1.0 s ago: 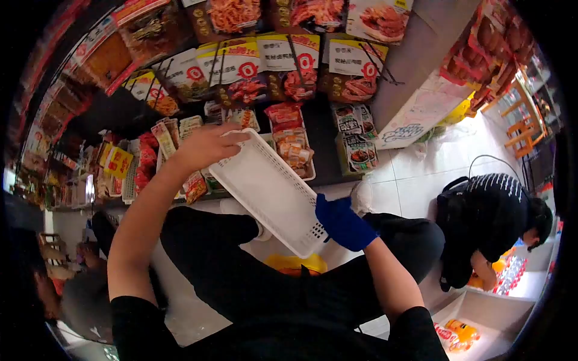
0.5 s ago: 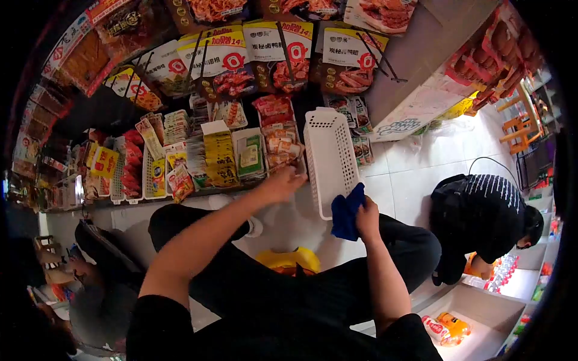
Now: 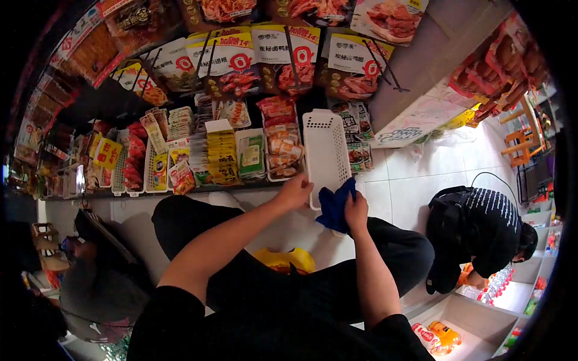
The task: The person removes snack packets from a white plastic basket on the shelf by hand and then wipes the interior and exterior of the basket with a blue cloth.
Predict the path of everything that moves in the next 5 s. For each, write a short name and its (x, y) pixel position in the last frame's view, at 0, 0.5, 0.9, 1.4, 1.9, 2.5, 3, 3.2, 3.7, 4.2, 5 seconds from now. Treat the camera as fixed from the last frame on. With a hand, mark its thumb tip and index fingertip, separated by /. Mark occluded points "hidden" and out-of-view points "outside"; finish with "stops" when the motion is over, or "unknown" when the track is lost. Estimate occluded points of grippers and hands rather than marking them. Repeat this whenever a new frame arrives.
empty white plastic basket: (326, 157) (327, 155) (322, 151) (321, 151) (324, 151) (324, 155) (321, 160) (320, 160) (320, 161) (318, 152) (317, 144)
blue cloth: (335, 207) (342, 196) (334, 191) (368, 188) (326, 211) (326, 215) (326, 219) (323, 219) (321, 217) (318, 207) (303, 202)
left hand: (313, 187)/(307, 185) (318, 180)/(313, 181) (309, 173)/(305, 176) (307, 172)/(300, 174) (304, 176)/(302, 178) (289, 183)/(291, 176) (282, 182)/(286, 175) (281, 180)/(286, 171) (280, 181)/(285, 171) (283, 182)/(285, 175) (285, 185)/(288, 176)
right hand: (349, 193)/(351, 194) (354, 179)/(358, 184) (352, 177)/(354, 183) (387, 179)/(389, 173) (338, 185)/(340, 186) (336, 190)/(338, 190) (338, 195)/(338, 200) (336, 195)/(337, 201) (336, 194)/(336, 202) (333, 180)/(332, 191) (317, 178)/(313, 181)

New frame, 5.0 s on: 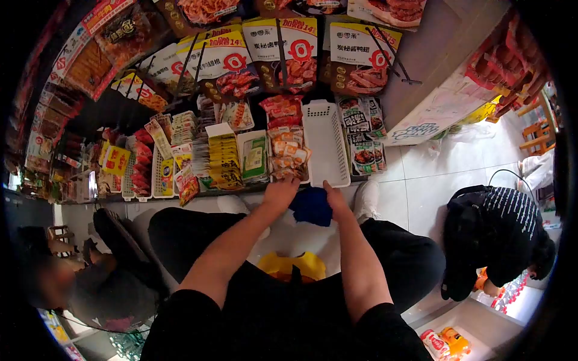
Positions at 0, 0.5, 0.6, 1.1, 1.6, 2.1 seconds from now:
blue cloth: (312, 206) (311, 199) (311, 198) (315, 199) (313, 226) (330, 206)
left hand: (290, 190)/(293, 180) (291, 191)/(293, 182) (291, 192)/(293, 182) (291, 189)/(297, 190) (299, 220)/(301, 202) (314, 200)/(319, 198)
right hand: (325, 181)/(322, 184) (324, 175)/(319, 182) (323, 174)/(318, 180) (341, 176)/(320, 181) (346, 202)/(332, 196) (342, 191)/(346, 181)

